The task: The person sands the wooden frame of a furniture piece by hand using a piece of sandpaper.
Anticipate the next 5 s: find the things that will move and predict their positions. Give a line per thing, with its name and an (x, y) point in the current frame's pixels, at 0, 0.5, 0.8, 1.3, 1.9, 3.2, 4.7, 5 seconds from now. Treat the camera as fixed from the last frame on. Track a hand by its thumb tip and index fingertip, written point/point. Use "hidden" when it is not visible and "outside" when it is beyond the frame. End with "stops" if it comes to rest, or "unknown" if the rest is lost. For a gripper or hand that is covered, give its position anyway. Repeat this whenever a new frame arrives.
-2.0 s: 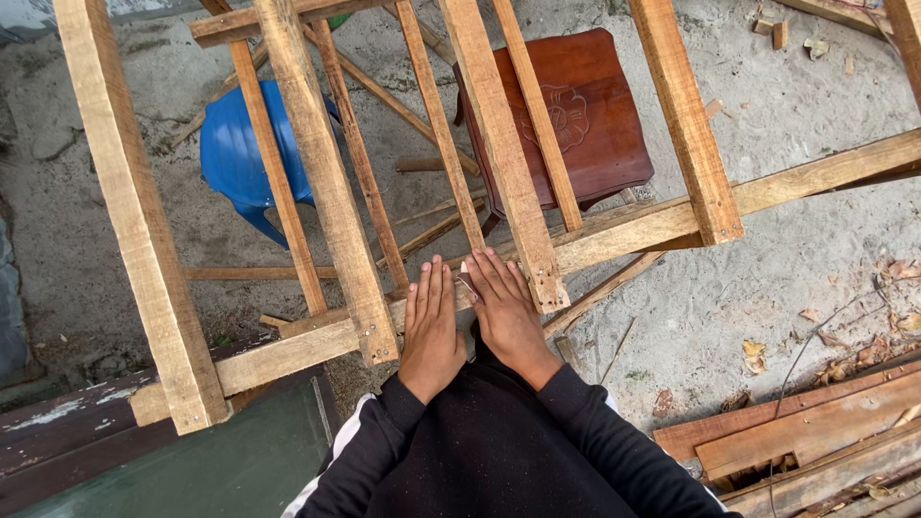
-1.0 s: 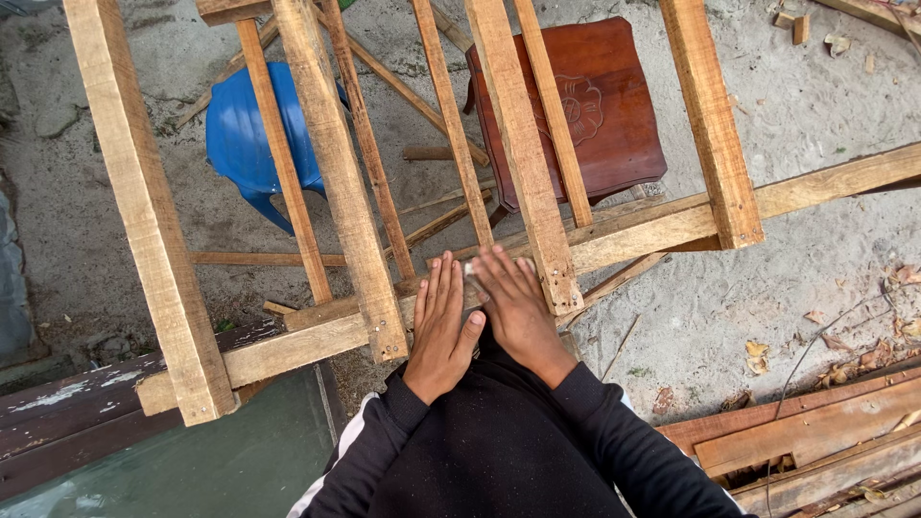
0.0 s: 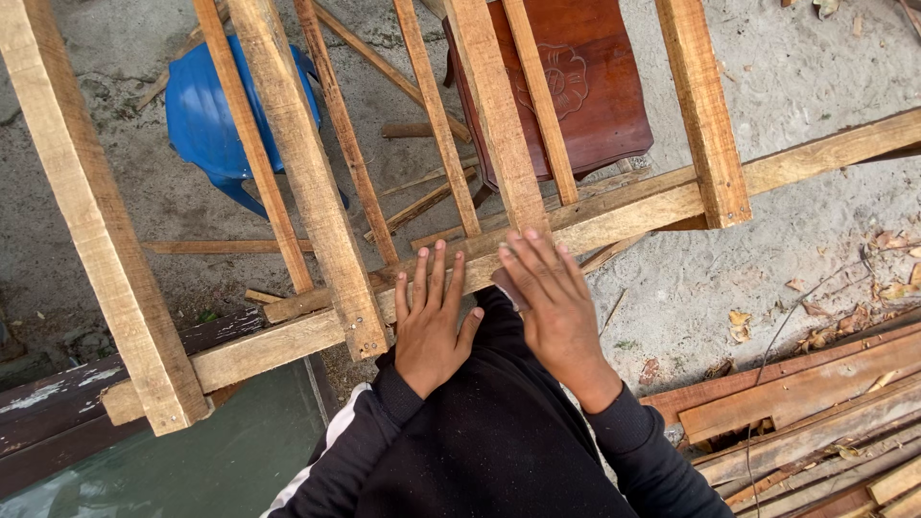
folded piece of sandpaper: (521, 276) (540, 259) (535, 230) (510, 246) (466, 281) (590, 243) (607, 220) (611, 214)
left hand: (481, 307)/(456, 252) (519, 294)/(498, 240) (523, 291)/(506, 245) (484, 277)/(460, 230) (419, 299)/(409, 269) (560, 280)/(547, 216) (571, 248)/(562, 197) (571, 247)/(563, 197)
right hand: (525, 285)/(504, 250) (533, 276)/(517, 235) (519, 251)/(513, 205) (489, 274)/(485, 224) (433, 307)/(424, 259) (583, 248)/(574, 214) (606, 230)/(598, 203) (604, 223)/(595, 195)

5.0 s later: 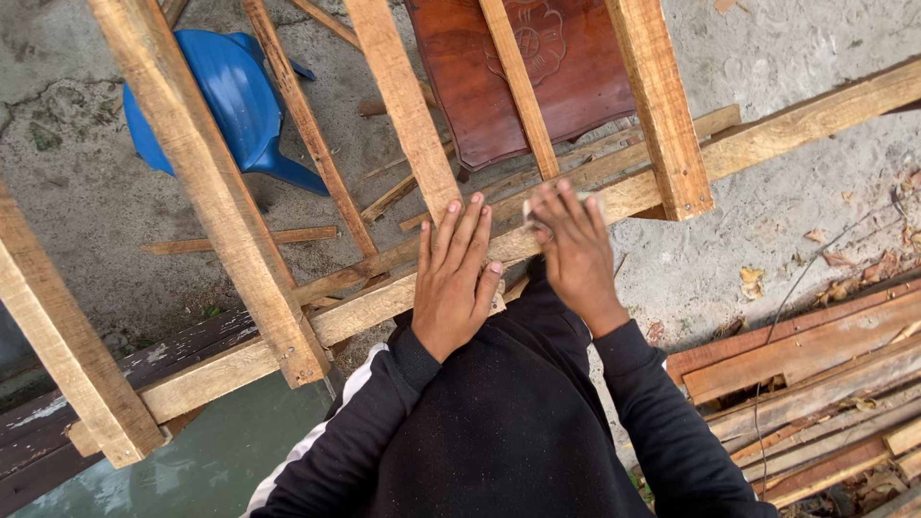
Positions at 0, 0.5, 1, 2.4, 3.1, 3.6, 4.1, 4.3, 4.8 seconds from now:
folded piece of sandpaper: (548, 217) (561, 225) (548, 239) (539, 253) (568, 214) (530, 238) (573, 203) (564, 208) (575, 202)
left hand: (498, 261)/(487, 208) (500, 261)/(487, 207) (499, 260)/(488, 207) (496, 258)/(487, 206) (521, 260)/(501, 210) (503, 249)/(498, 207) (503, 266)/(508, 212) (519, 264)/(518, 231) (529, 261)/(517, 236)
right hand: (540, 228)/(532, 196) (535, 245)/(532, 207) (520, 271)/(512, 232) (523, 286)/(504, 262) (569, 225)/(548, 195) (523, 284)/(499, 250) (566, 216)/(553, 179) (548, 249)/(532, 207) (556, 227)/(551, 186)

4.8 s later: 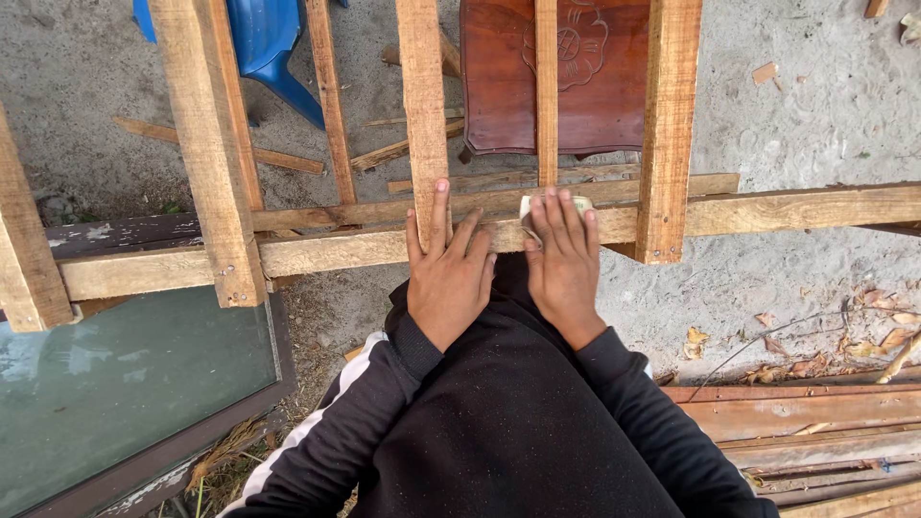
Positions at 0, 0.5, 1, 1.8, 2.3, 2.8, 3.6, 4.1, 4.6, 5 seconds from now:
folded piece of sandpaper: (553, 216) (539, 227) (539, 217) (525, 237) (525, 222) (528, 220) (511, 240) (517, 232) (523, 232) (518, 222)
left hand: (491, 259)/(487, 230) (485, 272)/(476, 268) (480, 279)/(471, 268) (488, 278)/(486, 280) (493, 303)/(498, 226) (472, 258)/(479, 190) (457, 255)/(469, 203) (471, 260)/(479, 209) (461, 254)/(480, 211) (460, 257)/(483, 214)
right hand: (528, 234)/(535, 193) (506, 249)/(507, 208) (534, 239)/(536, 199) (503, 270)/(489, 227) (521, 241)/(521, 203) (497, 257)/(486, 210) (485, 278)/(473, 236) (504, 245)/(507, 208) (489, 259)/(486, 219) (503, 253)/(501, 208)

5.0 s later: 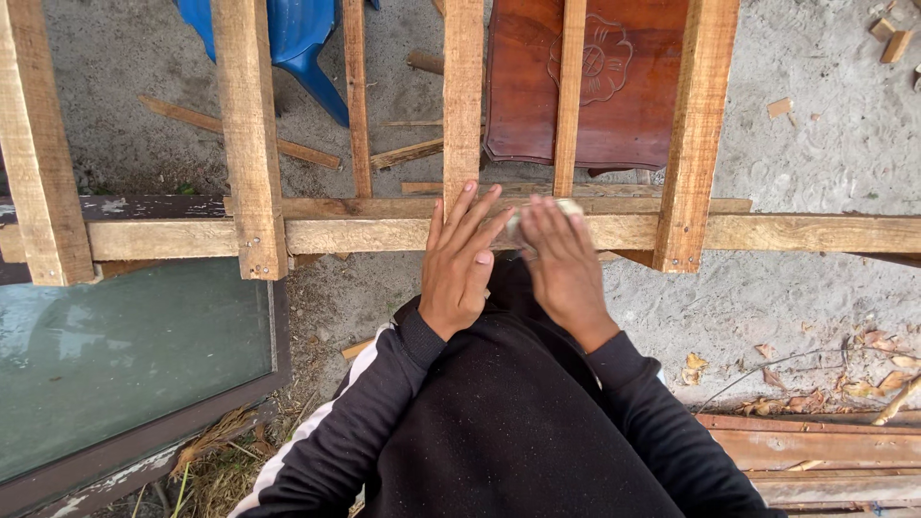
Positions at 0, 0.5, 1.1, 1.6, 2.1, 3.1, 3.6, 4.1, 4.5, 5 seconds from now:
folded piece of sandpaper: (541, 222) (597, 223) (593, 217) (618, 229) (577, 222) (604, 219) (619, 257) (680, 213) (690, 212) (741, 222)
left hand: (486, 246)/(511, 207) (498, 240)/(508, 195) (505, 261)/(509, 218) (535, 273)/(533, 223) (523, 252)/(526, 215) (571, 238)/(564, 193) (597, 255)/(587, 192) (626, 241)/(631, 194) (629, 245)/(632, 198) (736, 257)/(737, 201)
right hand: (523, 251)/(525, 207) (553, 235)/(566, 199) (582, 236)/(593, 199) (569, 238)/(585, 202) (557, 240)/(564, 202) (578, 250)/(578, 204) (612, 277)/(597, 233) (672, 245)/(663, 204) (688, 241)/(678, 201) (709, 254)/(707, 219)

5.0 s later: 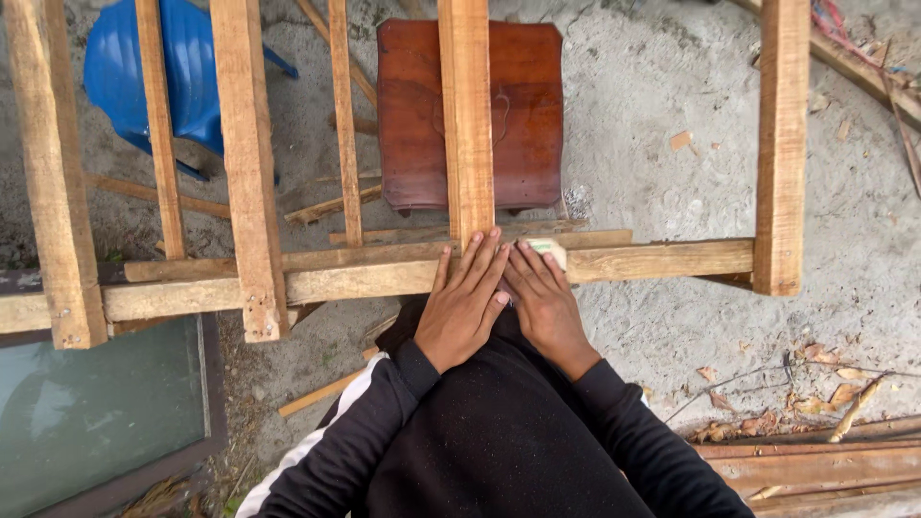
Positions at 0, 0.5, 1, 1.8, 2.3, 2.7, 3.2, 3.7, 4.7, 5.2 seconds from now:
folded piece of sandpaper: (535, 259) (559, 251) (583, 255) (614, 247) (659, 244) (677, 241) (679, 246) (676, 247) (709, 239) (704, 247)
left hand: (505, 294)/(504, 243) (519, 295)/(515, 247) (551, 299)/(545, 246) (549, 306)/(553, 240) (555, 310)/(554, 240) (634, 273)/(621, 230) (631, 268)/(618, 227) (616, 273)/(619, 232) (667, 261)/(660, 225) (653, 266)/(659, 221)
right hand: (515, 291)/(505, 259) (552, 280)/(547, 242) (563, 282)/(566, 244) (587, 273)/(589, 238) (644, 263)/(651, 234) (669, 267)/(671, 231) (660, 270)/(660, 235) (658, 270)/(657, 237) (686, 268)/(679, 234) (688, 268)/(669, 237)

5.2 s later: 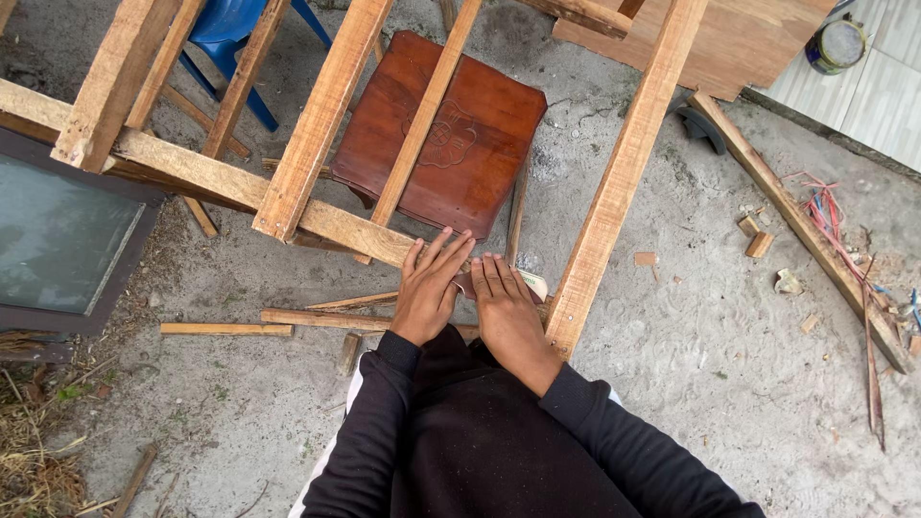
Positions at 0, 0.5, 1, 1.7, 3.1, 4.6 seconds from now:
folded piece of sandpaper: (507, 285) (540, 308) (547, 314) (578, 292) (589, 233) (627, 152)
left hand: (452, 280)/(471, 238) (459, 274)/(474, 245) (515, 308)/(516, 268) (567, 322)/(543, 280) (586, 286)/(549, 268) (624, 192)/(604, 167)
right hand: (485, 298)/(478, 260) (528, 341)/(504, 306) (538, 356)/(521, 322) (577, 331)/(552, 306) (595, 259)/(569, 246) (634, 176)/(619, 156)

